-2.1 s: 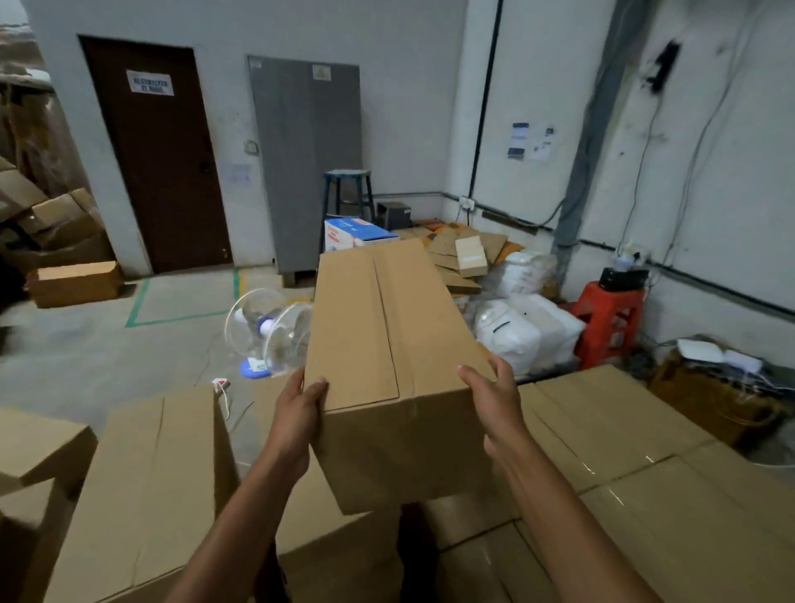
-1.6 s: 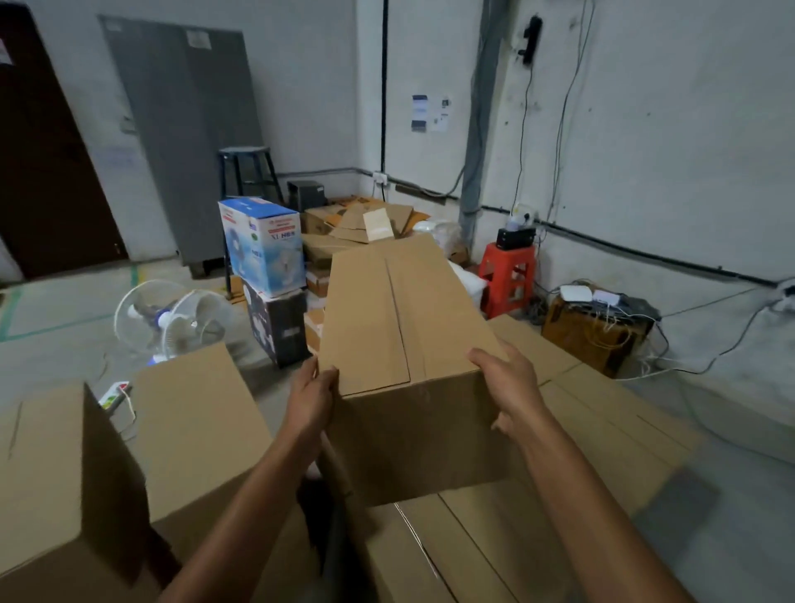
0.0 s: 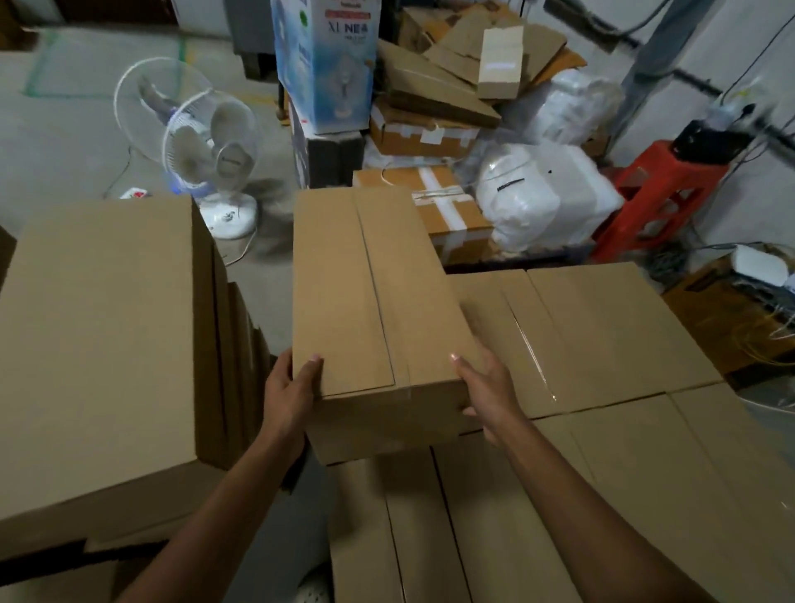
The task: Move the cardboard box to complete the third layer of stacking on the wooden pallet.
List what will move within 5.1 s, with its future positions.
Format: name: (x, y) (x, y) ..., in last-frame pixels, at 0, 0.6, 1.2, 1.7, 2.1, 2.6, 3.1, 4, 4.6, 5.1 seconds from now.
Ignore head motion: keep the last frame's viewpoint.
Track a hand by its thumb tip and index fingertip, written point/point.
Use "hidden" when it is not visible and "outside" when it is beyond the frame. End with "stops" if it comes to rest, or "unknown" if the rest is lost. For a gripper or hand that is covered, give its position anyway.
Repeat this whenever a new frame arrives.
brown cardboard box: (379, 317) (371, 329) stops
brown cardboard box: (112, 367) (112, 367) (112, 367) (112, 367) (112, 367) (112, 367) (112, 367) (112, 367) (123, 341) (143, 317)
left hand: (314, 354)/(308, 343) (329, 394)/(316, 373) (335, 407)/(321, 382) (348, 377)/(331, 355) (307, 518)/(287, 402) unknown
right hand: (454, 353)/(475, 333) (431, 392)/(449, 370) (437, 401)/(454, 372) (433, 383)/(458, 360) (476, 518)/(515, 432) unknown

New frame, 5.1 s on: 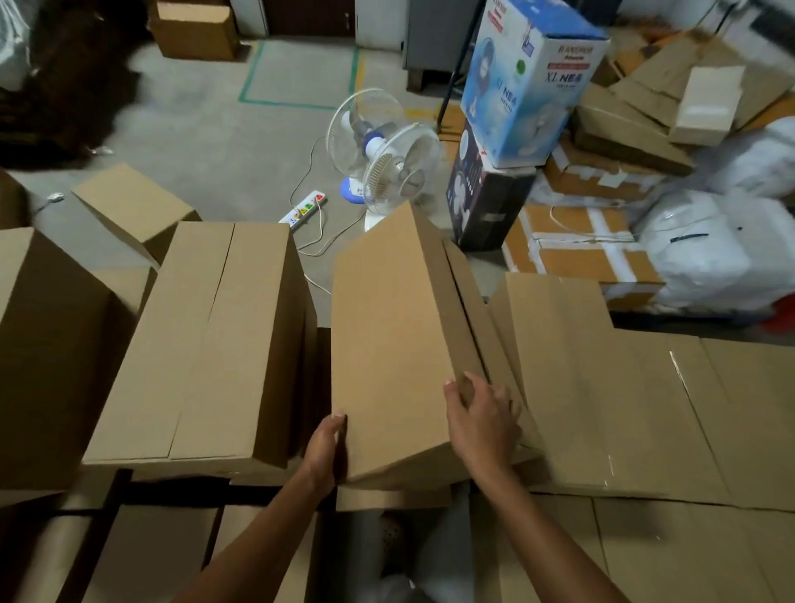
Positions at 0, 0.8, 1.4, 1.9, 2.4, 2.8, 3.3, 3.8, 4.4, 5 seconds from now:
brown cardboard box: (416, 348) (375, 365) (381, 547) outside outside hidden outside outside outside (739, 470)
left hand: (345, 413)/(357, 420) (328, 435)/(323, 424) (214, 493)/(269, 461) outside outside unknown
right hand: (451, 381)/(469, 372) (415, 449)/(436, 442) (508, 520)/(470, 494) outside unknown

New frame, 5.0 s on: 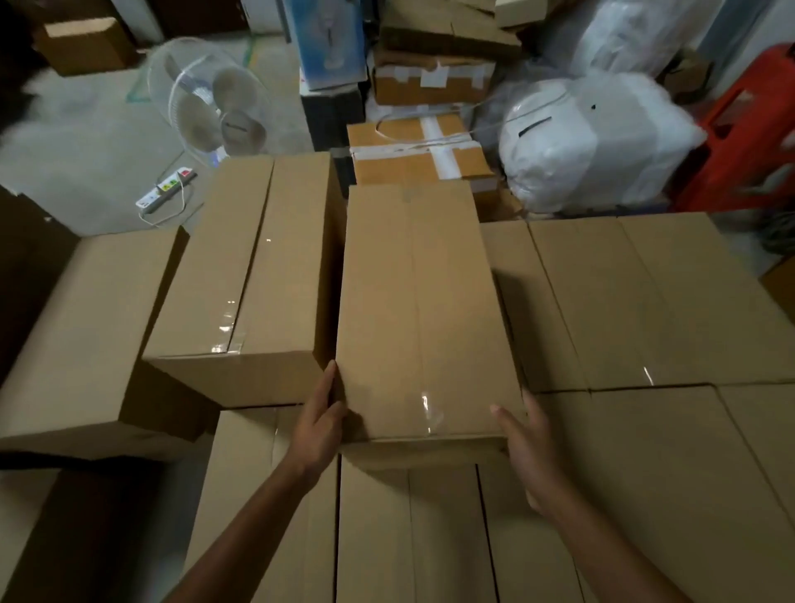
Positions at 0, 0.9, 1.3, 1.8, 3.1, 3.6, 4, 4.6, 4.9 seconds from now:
brown cardboard box: (425, 317) (409, 285) (407, 272) (408, 270) (405, 263) stops
left hand: (343, 401)/(335, 360) (313, 335)/(304, 305) (327, 354)/(312, 310) (327, 351)/(318, 311) (277, 317)/(272, 263) unknown
right hand: (491, 406)/(515, 381) (394, 382)/(392, 309) (392, 370)/(392, 297) (396, 364)/(393, 293) (345, 339)/(391, 248) unknown

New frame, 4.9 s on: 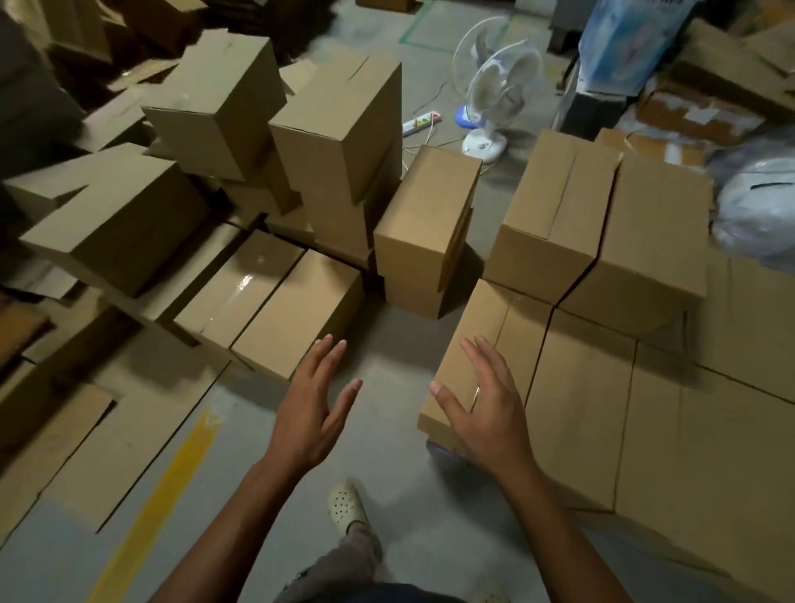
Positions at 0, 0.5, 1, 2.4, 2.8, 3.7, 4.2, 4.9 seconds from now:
brown cardboard box: (427, 214) (427, 214) (427, 214) (417, 175) (396, 167) (368, 234) (430, 368) (688, 562)
left hand: (357, 380)/(342, 338) (323, 229)/(320, 207) (382, 153)/(379, 144) (378, 117)/(389, 131) (368, 70)/(374, 75) (368, 62)/(388, 86) (470, 169)/(485, 195) outside
right hand: (433, 383)/(461, 334) (374, 261)/(404, 230) (422, 173)/(443, 160) (454, 146)/(465, 166) (459, 83)/(456, 101) (327, 170)/(420, 184) (485, 535)/(482, 507) outside

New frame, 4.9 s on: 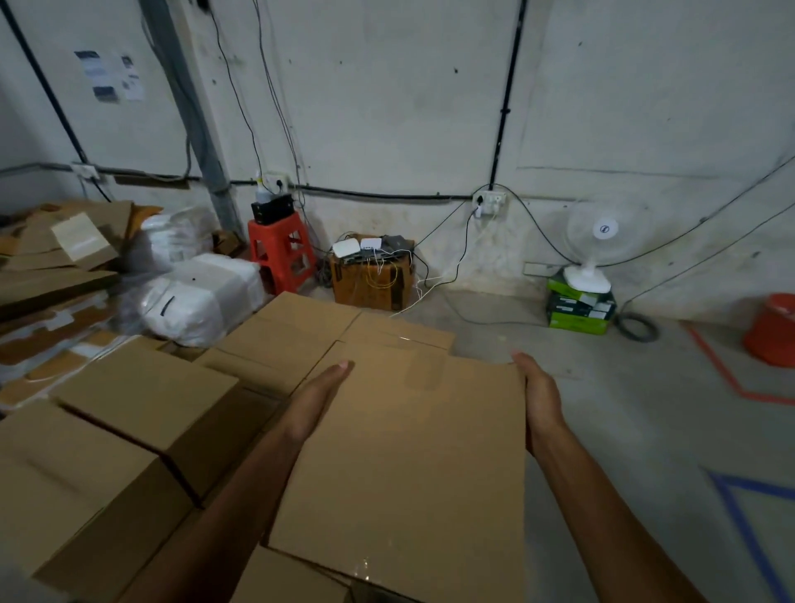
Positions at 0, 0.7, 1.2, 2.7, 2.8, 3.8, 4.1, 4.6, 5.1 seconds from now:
brown cardboard box: (410, 472) (459, 352) (378, 302) (268, 338) (265, 344) (236, 344) stops
left hand: (346, 368)/(370, 374) (383, 303)/(395, 309) (325, 280)/(335, 281) (274, 363)/(261, 355) (276, 372)/(263, 365) (253, 384)/(226, 370) (248, 382)/(224, 373) (249, 374)/(225, 375) (247, 375)/(227, 375)
right hand: (509, 353)/(494, 374) (475, 267)/(467, 278) (390, 249)/(387, 264) (307, 328)/(312, 331) (308, 338)/(311, 335) (278, 357)/(259, 339) stops

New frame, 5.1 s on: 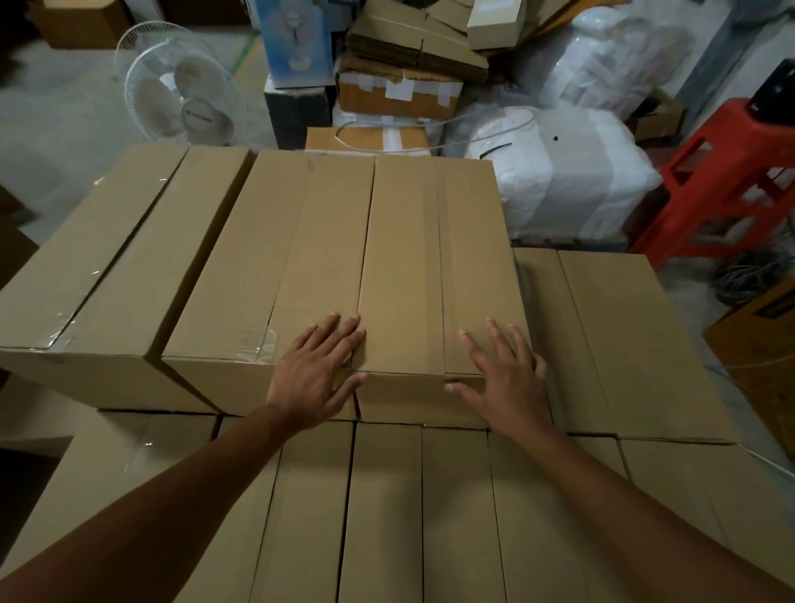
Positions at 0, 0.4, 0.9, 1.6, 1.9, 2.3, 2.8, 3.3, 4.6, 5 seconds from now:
left hand: (365, 369)/(359, 326) (364, 364)/(358, 324) (377, 355)/(360, 296) unknown
right hand: (447, 381)/(465, 325) (450, 380)/(466, 324) (449, 379)/(469, 303) unknown

